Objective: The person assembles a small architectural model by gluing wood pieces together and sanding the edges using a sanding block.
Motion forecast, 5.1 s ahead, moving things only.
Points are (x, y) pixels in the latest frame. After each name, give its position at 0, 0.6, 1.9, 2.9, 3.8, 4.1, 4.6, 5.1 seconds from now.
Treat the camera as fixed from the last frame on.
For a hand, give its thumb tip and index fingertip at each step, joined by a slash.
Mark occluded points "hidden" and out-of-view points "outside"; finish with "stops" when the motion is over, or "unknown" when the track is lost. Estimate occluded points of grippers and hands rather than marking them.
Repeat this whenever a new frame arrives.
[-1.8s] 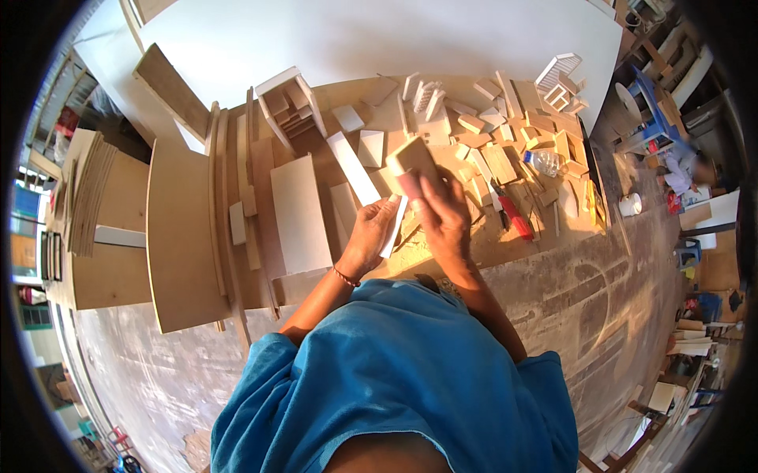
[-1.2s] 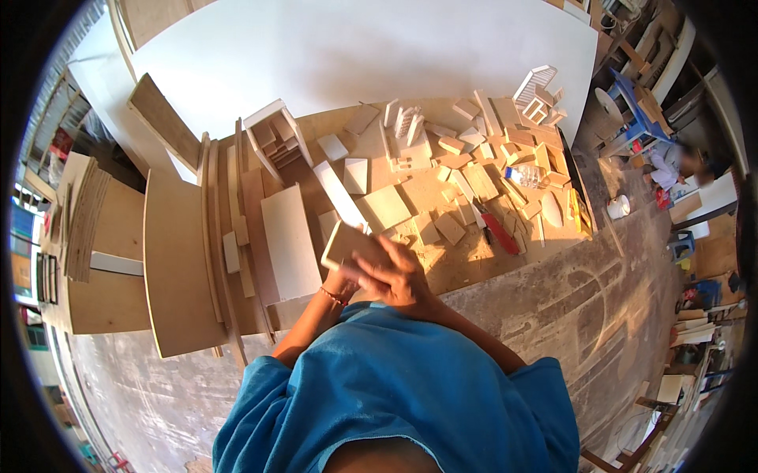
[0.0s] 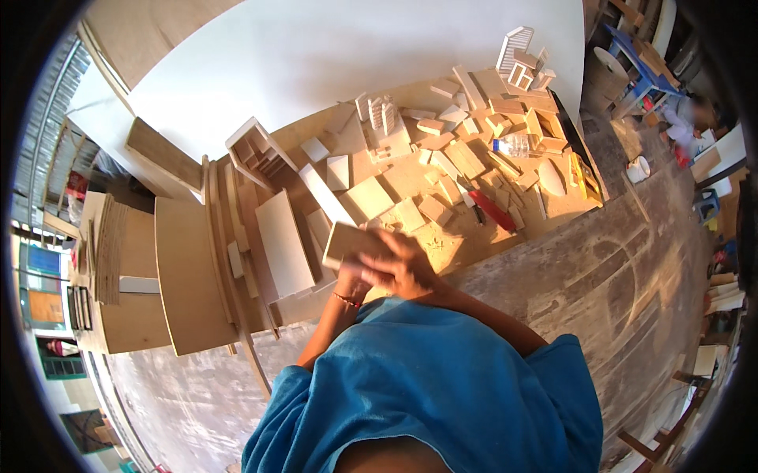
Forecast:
wooden sanding block with red sandpaper: (356, 250) (390, 219) (378, 233) (396, 189) (433, 167) (390, 175) (406, 182) (391, 180)
small flat wood piece with angled end: hidden (391, 256) hidden (400, 237) (410, 209) hidden hidden hidden
left hand: (359, 232)/(376, 233) (383, 222)/(395, 220) (381, 217)/(393, 214) (388, 207)/(400, 214) (414, 199)/(413, 205) (409, 207)/(410, 207) (416, 216)/(419, 211) (424, 216)/(426, 219)
right hand: (368, 268)/(364, 248) (396, 248)/(392, 227) (391, 249)/(386, 228) (397, 214)/(393, 193) (442, 165)/(432, 164) (404, 196)/(400, 171) (421, 194)/(416, 178) (410, 196)/(405, 182)

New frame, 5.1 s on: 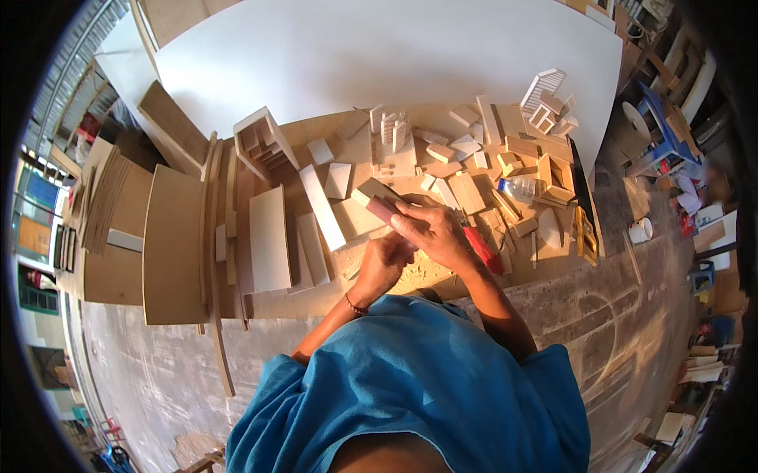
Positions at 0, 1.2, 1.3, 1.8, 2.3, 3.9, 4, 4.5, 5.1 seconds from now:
wooden sanding block with red sandpaper: (384, 203) (379, 200) (397, 179) (423, 214) (427, 209) (409, 241) (409, 239) (430, 231) (423, 228)
small flat wood piece with angled end: hidden (384, 245) (391, 236) (385, 212) (406, 245) (387, 234) (390, 234) (391, 233) (439, 257)
left hand: (410, 245)/(412, 247) (387, 208)/(395, 215) (384, 218)/(398, 220) (375, 197)/(378, 206) (411, 241)/(405, 239) (393, 233)/(388, 252) (398, 235)/(392, 253) (397, 237)/(388, 234) (447, 259)/(449, 255)
right hand: (398, 224)/(398, 208) (389, 231)/(393, 208) (394, 215)/(398, 195) (445, 203)/(419, 201) (448, 196)/(427, 196) (417, 245)/(414, 247) (416, 239)/(414, 243) (424, 240)/(436, 229) (460, 244)/(464, 239)

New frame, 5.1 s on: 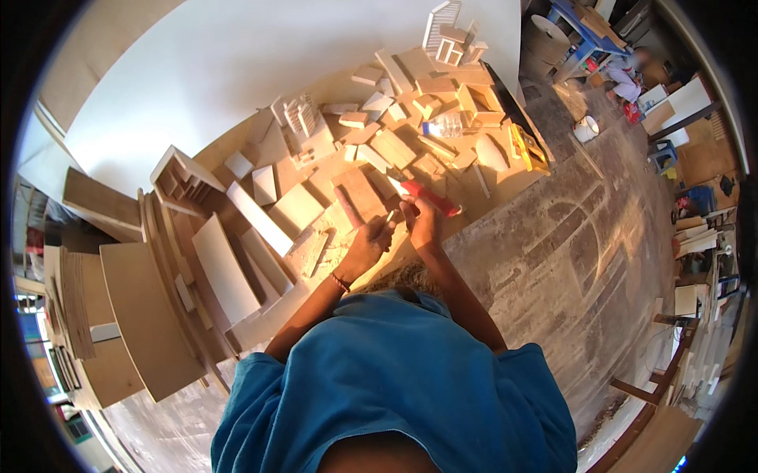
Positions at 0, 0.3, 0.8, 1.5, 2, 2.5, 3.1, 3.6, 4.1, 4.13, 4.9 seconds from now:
small flat wood piece with angled end: (386, 222) (421, 191) (441, 143) (420, 136) (432, 134) (433, 129) (477, 133) (482, 130) (479, 130) (478, 131) (471, 131)
thin wooden glue stick: hidden hidden (454, 139) (457, 136) (454, 147) (487, 139) (500, 117) (501, 116) (509, 108) stops
left hand: (394, 222)/(396, 217) (430, 191)/(433, 202) (452, 143)/(440, 134) (441, 139)/(421, 127) (447, 141)/(429, 124) (442, 129)/(422, 126) (480, 121)/(483, 135) (485, 119)/(487, 133) (480, 121)/(481, 132) (480, 122)/(481, 133) (477, 122)/(471, 131)
right hand: (404, 202)/(406, 195) (459, 179)/(458, 172) (464, 140)/(458, 132) (470, 140)/(463, 139) (457, 154)/(457, 149) (501, 142)/(496, 146) (514, 115)/(509, 109) (516, 114)/(510, 108) (526, 106)/(517, 99) stops

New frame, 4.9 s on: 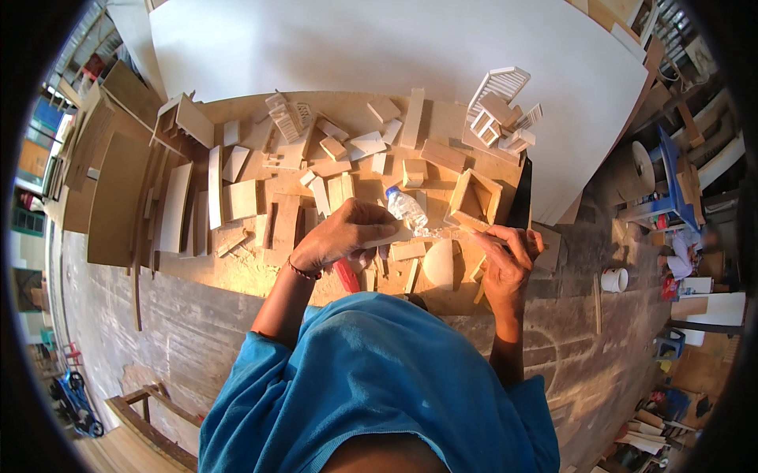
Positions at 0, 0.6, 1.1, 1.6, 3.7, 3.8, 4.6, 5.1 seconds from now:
small flat wood piece with angled end: (387, 235) (388, 237) (390, 240) (388, 239) (410, 207) (414, 207) (382, 177) (379, 185)
thin wooden glue stick: (454, 232) (453, 233) (452, 228) (452, 233) (424, 225) (426, 226) (440, 231) (431, 226)
left hand: (396, 230)/(394, 233) (394, 229)/(393, 241) (396, 232)/(397, 242) (395, 227)/(395, 239) (418, 206)/(413, 200) (411, 210)/(411, 201) (385, 180)/(388, 185) (382, 179)/(379, 188)
right hand: (486, 243)/(473, 232) (488, 245)/(475, 232) (480, 238)/(467, 226) (481, 246)/(470, 234) (422, 231)/(427, 230) (419, 237)/(413, 232) (458, 256)/(455, 240) (450, 251)/(444, 229)

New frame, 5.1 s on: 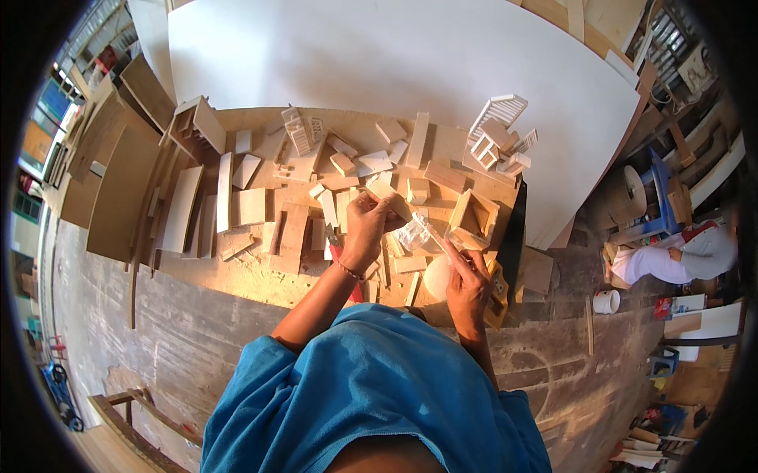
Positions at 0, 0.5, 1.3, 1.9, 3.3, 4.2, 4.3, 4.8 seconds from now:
small flat wood piece with angled end: (388, 197) (389, 197) (393, 195) (396, 195) (404, 190) (403, 192) (402, 194) (412, 202)
left hand: (392, 192)/(388, 201) (394, 191)/(388, 200) (397, 189)/(397, 197) (394, 190)/(389, 201) (405, 185)/(398, 197) (406, 189)/(401, 200) (405, 188)/(401, 201) (408, 197)/(407, 206)
right hand: (453, 261)/(448, 239) (457, 261)/(452, 239) (454, 262)/(448, 238) (454, 262)/(451, 241) (467, 271)/(465, 247) (463, 270)/(458, 246) (469, 266)/(465, 241) (457, 264)/(458, 241)

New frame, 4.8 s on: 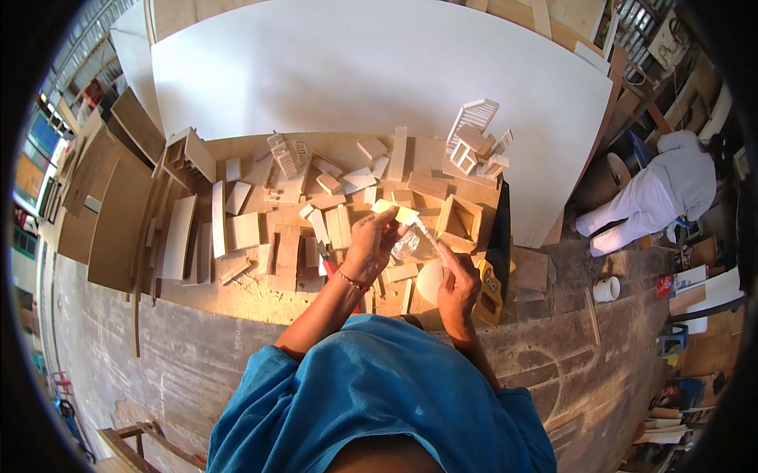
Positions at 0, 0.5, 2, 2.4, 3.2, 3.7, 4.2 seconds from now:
small flat wood piece with angled end: (396, 212) (389, 208) (380, 205) (380, 222) (396, 250) (390, 239) (370, 243)
thin wooden glue stick: (431, 239) (433, 234) (426, 254) (447, 251) (429, 233) (442, 238) (420, 253)
left hand: (391, 207)/(391, 215) (389, 204)/(384, 214) (382, 201)/(377, 211) (381, 227)/(383, 231) (399, 240)/(401, 247) (392, 232)/(394, 238) (369, 239)/(371, 244)
right hand: (445, 265)/(442, 242) (455, 261)/(448, 238) (447, 273)/(441, 258) (462, 274)/(458, 259) (461, 255)/(448, 235) (468, 261)/(459, 242) (431, 261)/(432, 252)

